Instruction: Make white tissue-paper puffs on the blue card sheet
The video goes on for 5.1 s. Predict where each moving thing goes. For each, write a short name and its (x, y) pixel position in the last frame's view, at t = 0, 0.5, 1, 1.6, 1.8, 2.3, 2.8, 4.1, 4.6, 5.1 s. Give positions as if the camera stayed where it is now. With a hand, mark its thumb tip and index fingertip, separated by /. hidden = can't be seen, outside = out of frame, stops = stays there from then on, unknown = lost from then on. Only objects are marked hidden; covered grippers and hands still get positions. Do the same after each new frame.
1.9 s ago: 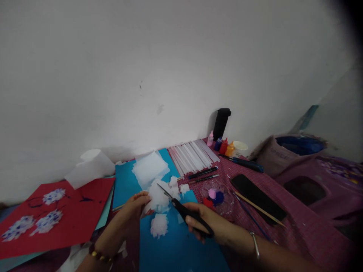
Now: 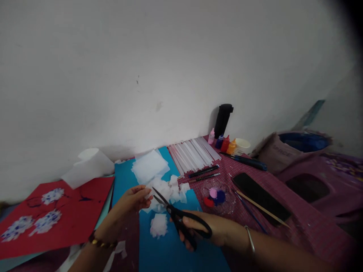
black-handled scissors: (178, 215) (174, 212) (183, 208) (186, 218) (185, 220) (211, 222) (210, 231) (179, 219) (180, 210) (182, 212)
short white tissue strip: (150, 194) (151, 197) (142, 188) hidden hidden hidden hidden hidden hidden hidden
long white tissue strip: outside outside outside outside outside outside outside (148, 210) (148, 203) (152, 195)
left hand: (152, 189)/(148, 193) (155, 198)/(154, 191) (146, 190)/(143, 183) (148, 195)/(151, 177) (161, 201)/(168, 190) (149, 199)/(150, 185) outside/(177, 264) (150, 208)/(147, 209) (151, 194)/(148, 199) (152, 188)/(149, 188)
right hand: (186, 219)/(176, 226) (181, 220)/(176, 224) (191, 204)/(180, 216) (197, 218)/(183, 229) (199, 221)/(182, 232) (227, 231)/(204, 231) (225, 242)/(204, 238) (190, 230)/(179, 228) (185, 217)/(177, 214) (193, 217)/(184, 223)

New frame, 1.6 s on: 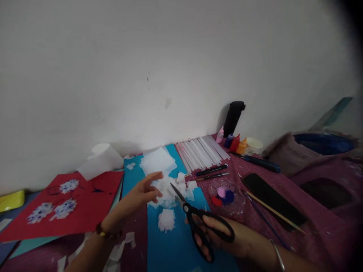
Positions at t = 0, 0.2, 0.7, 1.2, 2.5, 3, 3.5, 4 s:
black-handled scissors: (194, 215) (193, 216) (220, 221) (219, 229) (187, 216) (187, 206) (190, 209) (187, 206)
long white tissue strip: (194, 268) (194, 268) (194, 268) outside (159, 206) (159, 198) (163, 190) (169, 195)
left hand: (156, 190)/(159, 173) (169, 197)/(176, 186) (157, 194)/(158, 180) outside/(184, 259) (158, 203)/(155, 204) (159, 190)/(156, 194) (160, 184)/(157, 184) (162, 193)/(164, 190)
right hand: (206, 215)/(190, 225) (207, 218)/(189, 229) (237, 231)/(212, 229) (234, 241)/(212, 236) (199, 227)/(187, 224) (193, 214)/(184, 210) (202, 214)/(191, 220) (197, 211)/(189, 216)

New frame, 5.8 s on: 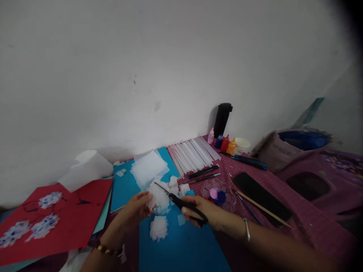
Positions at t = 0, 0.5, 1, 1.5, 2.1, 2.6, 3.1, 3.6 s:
black-handled scissors: (179, 202) (177, 207) (175, 203) (174, 197) (172, 210) (171, 207) (168, 205) (192, 177)
long white tissue strip: (151, 194) (150, 189) (154, 188) (145, 183) (150, 191) (151, 189) hidden hidden
right hand: (182, 211)/(177, 208) (186, 212)/(178, 214) (178, 210)/(176, 210) (188, 191)/(172, 205) (181, 218)/(174, 216) (176, 213)/(174, 213) (185, 197)/(170, 214) (198, 183)/(190, 177)

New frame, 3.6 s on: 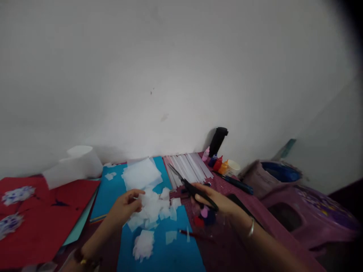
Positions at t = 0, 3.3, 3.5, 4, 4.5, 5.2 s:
black-handled scissors: (192, 190) (188, 169) stops
red paintbrush: (196, 235) (234, 206) (231, 210) (227, 215) (215, 215) (198, 216)
small white tissue square: (176, 202) (176, 202) (176, 202) (130, 211) (164, 241) (172, 241)
right hand: (195, 197)/(187, 190) (231, 214)/(222, 211) (230, 218)/(220, 214) (221, 221)/(213, 216) unknown

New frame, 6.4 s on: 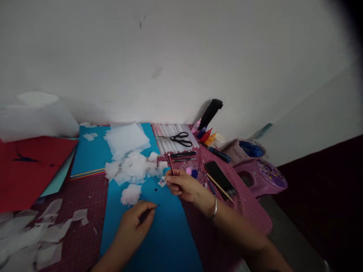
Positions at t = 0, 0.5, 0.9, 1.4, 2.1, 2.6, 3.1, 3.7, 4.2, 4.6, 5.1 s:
red paintbrush: (172, 167) (178, 193) (167, 250) (185, 186) (177, 192) (175, 197) (191, 185) (187, 190) (200, 195) (203, 197) (197, 193)
small white tissue square: (162, 181) (162, 205) (161, 230) (134, 203) hidden hidden hidden hidden hidden hidden hidden
small white tissue scrap: (90, 136) (90, 136) (90, 136) (90, 136) (90, 136) (90, 137) (123, 162) (178, 203) (161, 190) (166, 194) (178, 197)
left hand: (154, 209)/(158, 209) (165, 211)/(160, 216) (168, 232)/(164, 232) (136, 204)/(134, 210) (91, 133)/(87, 135) (93, 139)/(88, 142) (142, 161)/(138, 166) (177, 202)/(175, 196) (165, 192)/(163, 189) (168, 195)/(164, 187) (177, 196)/(177, 195)
right hand: (164, 181)/(166, 180) (168, 205)/(169, 206) (177, 243)/(162, 233) (179, 203)/(175, 199) (173, 205)/(168, 205) (173, 211)/(168, 210) (183, 191)/(177, 188) (180, 204)/(178, 202) (195, 189)/(188, 190) (200, 188)/(202, 197) (192, 190)/(182, 198)

